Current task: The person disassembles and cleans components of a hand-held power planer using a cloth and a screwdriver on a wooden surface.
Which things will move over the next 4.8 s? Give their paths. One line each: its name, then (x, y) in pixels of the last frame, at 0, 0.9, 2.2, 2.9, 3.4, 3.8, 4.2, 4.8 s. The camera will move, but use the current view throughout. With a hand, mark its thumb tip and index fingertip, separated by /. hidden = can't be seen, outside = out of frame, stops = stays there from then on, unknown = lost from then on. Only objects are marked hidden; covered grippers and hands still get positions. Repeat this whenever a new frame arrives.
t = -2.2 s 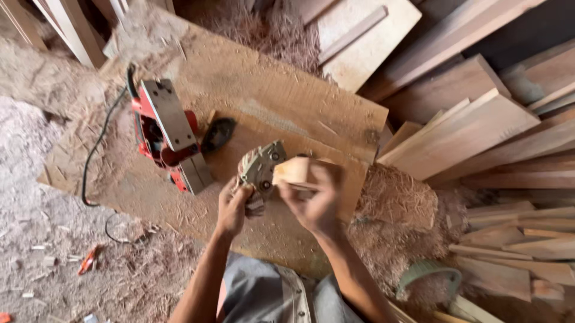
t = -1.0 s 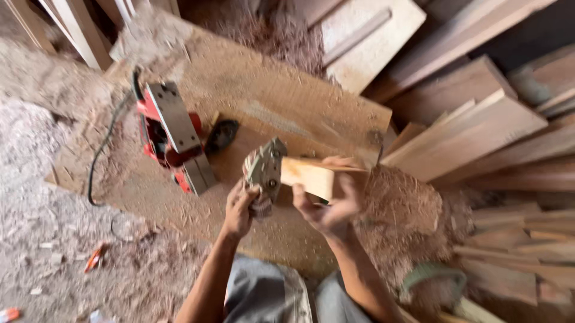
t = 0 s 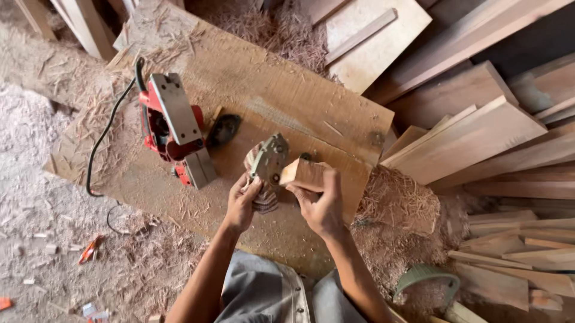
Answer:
wooden block: (305, 175) (329, 185) (339, 183) (329, 195) (320, 198) (332, 201) (340, 203) (321, 203)
grey metal housing with motor armature: (270, 161) (272, 160) (271, 156) (248, 151) (242, 154) (281, 168) (269, 152) (249, 146)
checkered cloth: (264, 199) (269, 196) (265, 194) (247, 183) (244, 185) (265, 199) (259, 183) (245, 177)
left hand: (257, 178)/(262, 173) (255, 174)/(264, 165) (256, 174)/(264, 162) (231, 169)/(246, 160) (225, 173)/(237, 169) (259, 176)/(266, 176) (246, 161)/(261, 161) (229, 161)/(245, 157)
right hand: (290, 184)/(318, 164) (300, 188)/(333, 176) (326, 194)/(376, 195) (320, 203)/(357, 183) (316, 205)/(352, 182) (334, 205)/(350, 184) (343, 206)/(357, 185) (319, 206)/(338, 186)

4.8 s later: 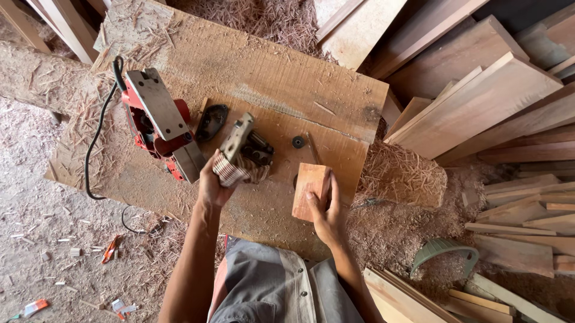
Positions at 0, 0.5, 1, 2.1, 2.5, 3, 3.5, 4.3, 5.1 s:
wooden block: (311, 191) (304, 196) (297, 204) (293, 210) stops
grey metal housing with motor armature: (238, 138) (263, 149) (245, 140) (273, 159) (273, 159) (271, 159) (270, 158) (268, 156) (274, 147)
checkered cloth: (235, 170) (253, 184) (244, 177) (230, 181) (248, 194) (243, 196) (239, 195) (231, 200) (235, 190)
metal cutter drum with three bolts: (255, 156) (258, 158) (261, 160) (240, 151) stops
left hand: (217, 155)/(234, 150) (244, 164)/(248, 158) (227, 156)/(239, 155) (223, 193)/(229, 192) (240, 199)/(238, 206) (241, 202)/(239, 208) (233, 192)/(225, 196) (228, 156)/(236, 134) (215, 194)/(217, 181)
right hand: (311, 194)/(330, 173) (303, 204)/(315, 176) (297, 210)/(307, 183) (274, 190)/(284, 178) (278, 182)/(289, 166) (255, 181)/(287, 130) (259, 181)/(290, 133) (280, 191)/(290, 176) (274, 161)/(279, 173)

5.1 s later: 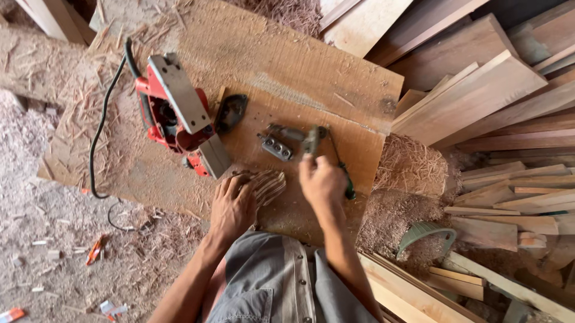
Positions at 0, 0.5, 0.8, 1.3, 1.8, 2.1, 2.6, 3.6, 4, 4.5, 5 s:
grey metal housing with motor armature: (311, 144) (309, 167) (304, 178) (292, 174) (296, 175) (301, 173) (317, 136) (264, 123) stops
checkered cloth: (265, 187) (234, 194) (234, 194) (234, 194) (234, 194) (234, 194) (234, 194) (234, 194) (234, 194) (234, 194) (250, 183)
small ring bearing: hidden (310, 182) (304, 200) (297, 196) (299, 198) (302, 198) (304, 170) (307, 115) (307, 115) hidden hidden
left hand: (252, 193)/(254, 179) (278, 181)/(289, 180) (266, 155)/(304, 153) (261, 152)/(295, 141) (268, 155)/(296, 145) (277, 152)/(304, 151) (292, 116)/(309, 121) (282, 187)/(284, 182) (330, 247)/(333, 245) (307, 229)/(310, 228) (260, 196)/(263, 185)
right hand: (308, 157)/(310, 169) (337, 176)/(329, 183) (338, 193)/(328, 206) (318, 215)/(317, 202) (307, 216)/(301, 199) (318, 211)/(305, 201) (312, 164)/(333, 132) (338, 165)/(337, 161) (337, 210)/(332, 203) (317, 200)/(306, 187) (304, 197)/(299, 181)

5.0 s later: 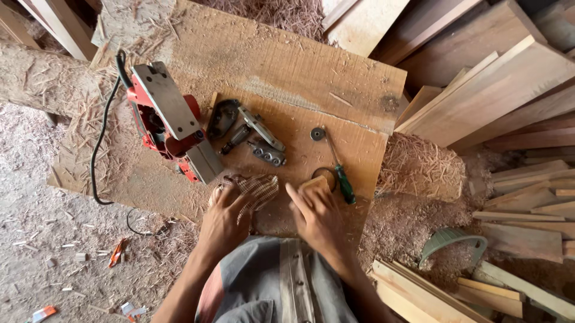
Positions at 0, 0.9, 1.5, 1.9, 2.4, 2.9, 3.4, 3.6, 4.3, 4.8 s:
grey metal housing with motor armature: (258, 129) (258, 129) (258, 129) (258, 129) (258, 129) (250, 123) (279, 117) (276, 117) (278, 114) (280, 113)
checkered cloth: (249, 190) (241, 194) (235, 191) (215, 197) (214, 195) (238, 186) stops
metal cutter drum with three bolts: (268, 154) (268, 154) (274, 163) (270, 168) (276, 164) stops
green-handled screwdriver: (341, 173) (341, 173) (341, 173) (341, 173) (341, 173) (334, 170) (335, 170) (341, 170) (318, 155) (316, 154)
left hand: (250, 206)/(253, 195) (251, 184)/(246, 167) (247, 200)/(241, 188) (255, 182)/(249, 169) (257, 178)/(256, 170) (274, 133)/(258, 138) (277, 133)/(273, 126) (264, 124)/(262, 119) (268, 117)/(268, 114) (268, 119)/(268, 113)
right hand: (296, 206)/(290, 191) (281, 179)/(290, 162) (277, 178)/(295, 170) (278, 180)/(291, 157) (296, 178)/(307, 164) (333, 182)/(344, 176) (335, 180)/(343, 173) (340, 180)/(343, 174) (315, 162)/(320, 154) (314, 162)/(319, 155)

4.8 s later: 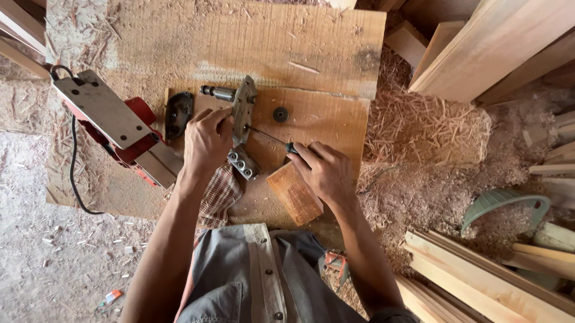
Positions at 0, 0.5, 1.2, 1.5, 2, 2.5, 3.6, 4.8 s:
grey metal housing with motor armature: (243, 108) (241, 111) (236, 94) (232, 95) (232, 88) (228, 125) (233, 93) (235, 94)
left hand: (227, 118)/(228, 110) (227, 118)/(229, 111) (268, 142)/(265, 134) (266, 145)/(265, 139) (266, 137)/(267, 132) (244, 104)/(252, 108) (254, 116)/(260, 116) (260, 144)/(260, 138)
right hand: (292, 156)/(297, 147) (289, 155)/(292, 146) (309, 133)/(307, 133) (314, 141)/(304, 132) (379, 147)/(404, 124) (295, 142)/(298, 144) (292, 140)/(296, 146) (354, 133)/(355, 129)

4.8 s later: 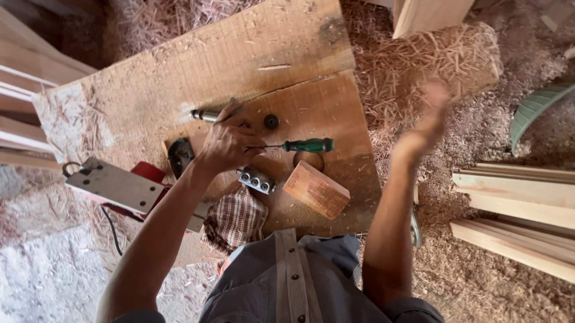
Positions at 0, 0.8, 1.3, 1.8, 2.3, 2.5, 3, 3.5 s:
grey metal housing with motor armature: (225, 114) (230, 133) stops
checkered cloth: (234, 220) (234, 220) (234, 220) (234, 220) (234, 220) (229, 218) (222, 220) (232, 210)
metal cutter drum with three bolts: (256, 180) (256, 180) (256, 180) (256, 180) (256, 177) (264, 177) (230, 174) (234, 171)
green-handled screwdriver: (298, 145) (291, 137) (305, 135) (299, 152) stops
left hand: (263, 152)/(261, 146) (215, 118)/(222, 117) (219, 160)/(214, 143) (229, 174)/(227, 158) (262, 230)/(253, 215) (256, 240)/(247, 221) (255, 236)/(243, 219) (257, 216)/(242, 199)
right hand: (346, 107)/(347, 103) (301, 143)/(294, 129) (316, 142)/(316, 127) (250, 149)/(251, 135) (262, 191)/(270, 169) (266, 187)/(272, 172) (242, 191)/(238, 173) (296, 208)/(294, 175)

